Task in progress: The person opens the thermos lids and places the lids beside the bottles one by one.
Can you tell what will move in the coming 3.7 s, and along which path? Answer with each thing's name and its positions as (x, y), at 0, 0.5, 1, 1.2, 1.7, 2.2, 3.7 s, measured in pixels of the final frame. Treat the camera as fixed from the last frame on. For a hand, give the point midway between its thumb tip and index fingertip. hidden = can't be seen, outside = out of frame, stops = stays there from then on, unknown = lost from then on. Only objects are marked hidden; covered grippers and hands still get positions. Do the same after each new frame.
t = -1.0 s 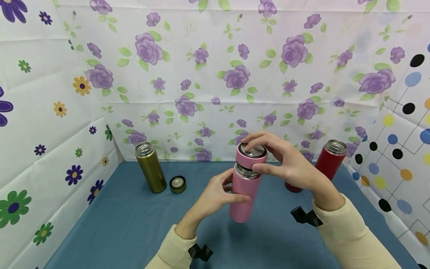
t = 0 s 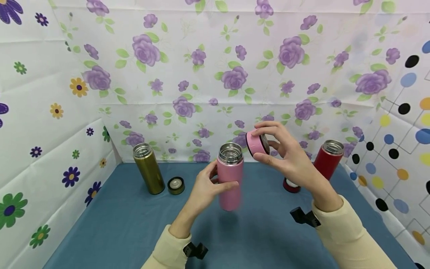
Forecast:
pink thermos bottle: (230, 179) (215, 172) (194, 170) (181, 171) (162, 175) (144, 179) hidden
pink thermos lid: (257, 144) (255, 147) (245, 153) (241, 156) (228, 165) (206, 176) hidden
left hand: (230, 168) (215, 162) (194, 160) (183, 161) (162, 163) (144, 167) unknown
right hand: (250, 146) (245, 150) (242, 158) (239, 161) (228, 169) (207, 179) unknown

